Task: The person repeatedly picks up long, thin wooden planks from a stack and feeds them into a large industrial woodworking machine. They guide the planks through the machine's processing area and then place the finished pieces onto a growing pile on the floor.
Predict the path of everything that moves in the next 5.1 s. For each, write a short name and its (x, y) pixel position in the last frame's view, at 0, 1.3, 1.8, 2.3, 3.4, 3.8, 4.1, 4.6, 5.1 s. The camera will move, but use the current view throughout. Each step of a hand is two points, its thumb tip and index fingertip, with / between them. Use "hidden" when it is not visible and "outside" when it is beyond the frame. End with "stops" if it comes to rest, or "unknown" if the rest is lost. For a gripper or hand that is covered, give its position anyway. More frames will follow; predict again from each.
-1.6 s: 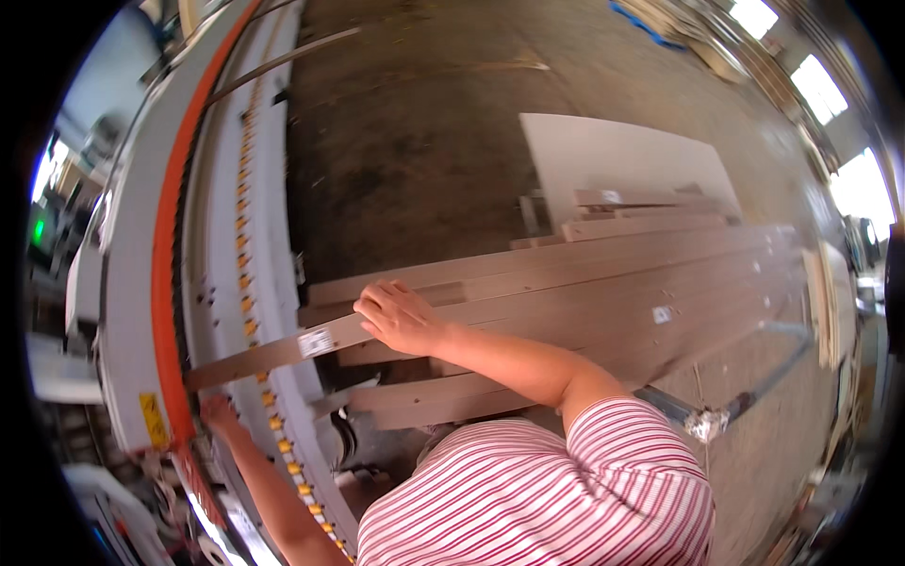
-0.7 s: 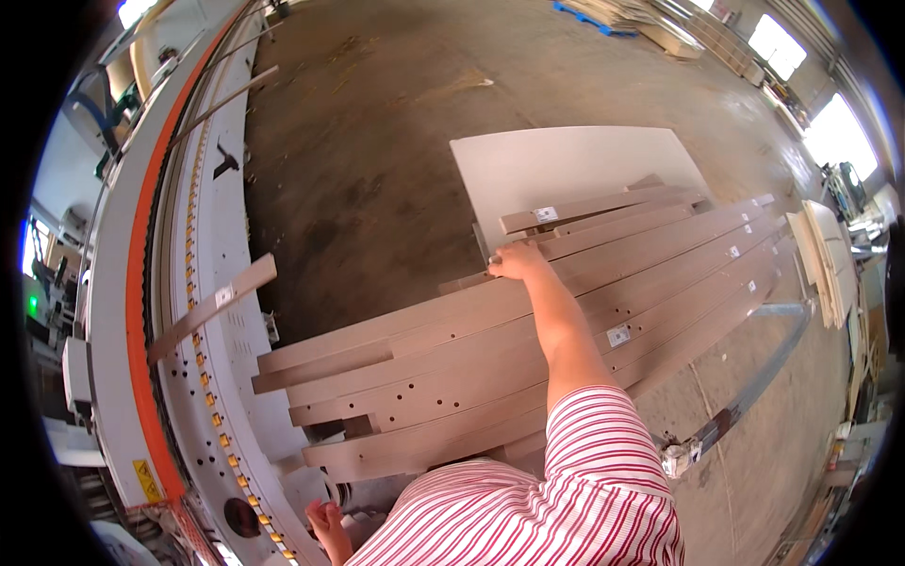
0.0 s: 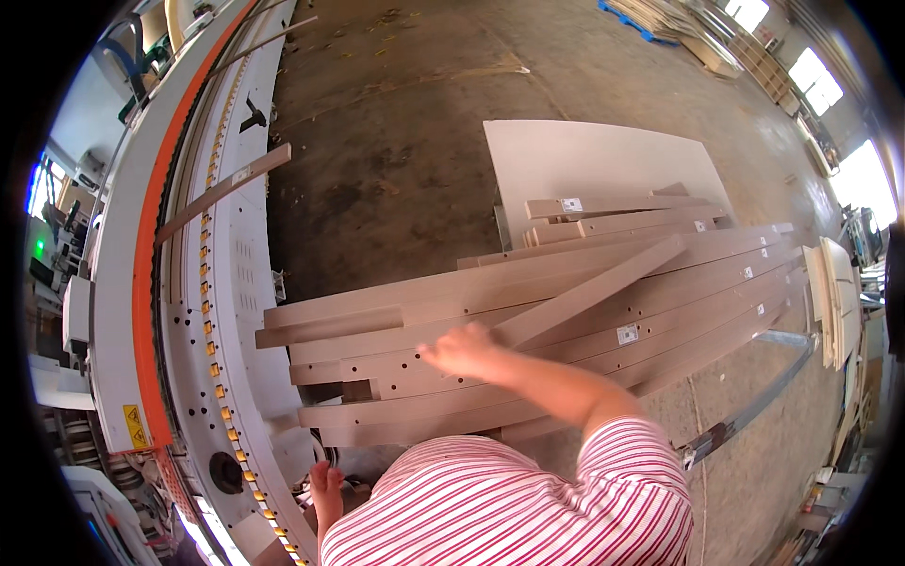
short brown wooden plank: (573, 301) (217, 519) (199, 511) (188, 496) (212, 77) stops
short brown plank with label and holes: hidden (409, 376) (409, 376) (409, 376) (395, 386) (281, 470) (246, 497) (219, 494) (190, 496)
left hand: (332, 470)/(329, 465) (215, 470)/(219, 462) (203, 462)/(209, 449) (201, 459)/(210, 448) (267, 451)/(265, 442) (285, 440)/(297, 422) (223, 467)/(230, 461) (204, 457)/(210, 447) (201, 461)/(210, 448)
right hand: (428, 355)/(454, 357) (394, 450)/(359, 419) (351, 457)/(318, 426) (347, 455)/(315, 425) (443, 385)/(446, 361) (330, 420)/(357, 438) (365, 445)/(386, 435) (325, 441)/(346, 428) (321, 437)/(343, 425)

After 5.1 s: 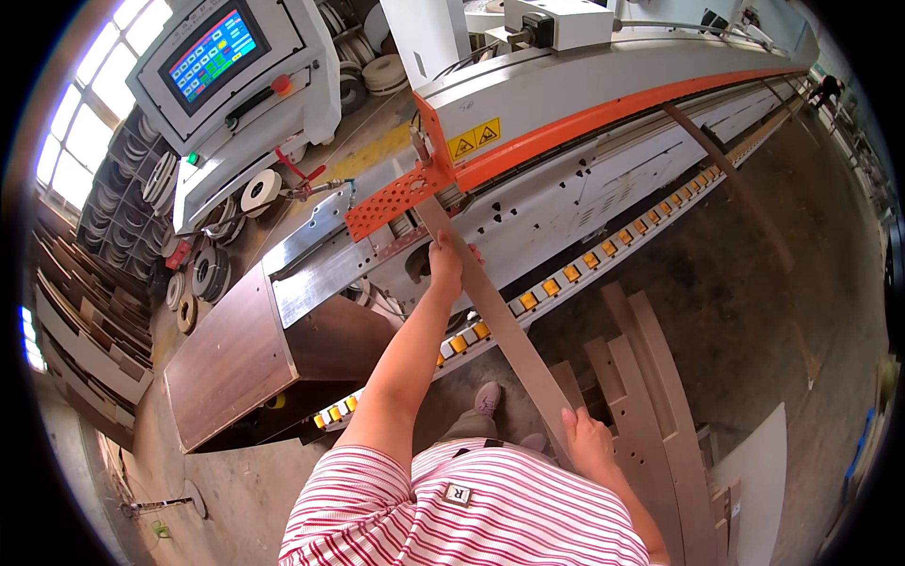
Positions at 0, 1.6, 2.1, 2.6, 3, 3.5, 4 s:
short brown plank with label and holes: (502, 325) (750, 182) stops
long brown wooden plank: (684, 424) (708, 484) (628, 501) (562, 436) (563, 417) (549, 417) (553, 405)
left hand: (440, 231)/(459, 238) (507, 391)/(510, 384) (533, 317)/(536, 309) (428, 236)/(433, 238) (457, 233)/(436, 241) (461, 229)/(438, 238) (458, 225)/(438, 236)
right hand: (566, 413)/(576, 424) (675, 423)/(694, 407) (592, 482)/(622, 449) (613, 514)/(624, 518) (607, 496)/(627, 503) (584, 490)/(604, 503) (598, 478)/(610, 491)

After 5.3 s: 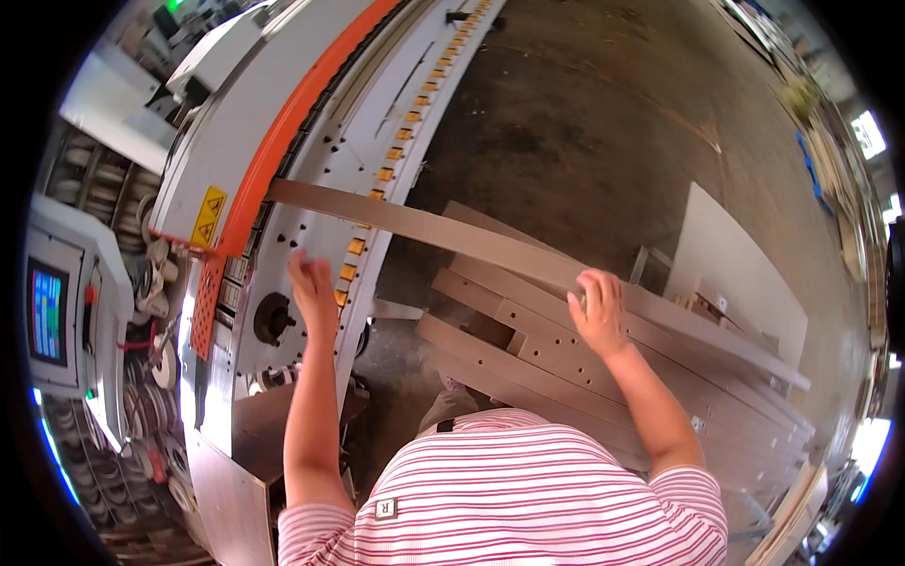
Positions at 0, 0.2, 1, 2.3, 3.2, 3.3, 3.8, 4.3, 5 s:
long brown wooden plank: (566, 272) (621, 28) (621, 28) (621, 28) (621, 28) (621, 28) (621, 28) (621, 28) hidden
long brown wooden plank: (601, 290) (601, 290) (687, 347) (546, 396) (467, 374) (454, 367) (450, 357) (450, 342) (566, 273)
left hand: (319, 263)/(307, 255) (373, 344)/(359, 328) (426, 386)/(421, 375) (297, 311)/(304, 306) (285, 289)/(280, 303) (283, 285)/(280, 300) (275, 279)/(271, 298) (277, 269)/(274, 287) (316, 249)/(298, 245)
right hand: (572, 300)/(577, 286) (568, 311)/(574, 292) (578, 303)/(589, 288) (604, 416)/(605, 382) (577, 402)/(598, 393) (567, 405)/(589, 393) (560, 388)/(582, 384) (565, 373)/(586, 371) (597, 312)/(606, 301)

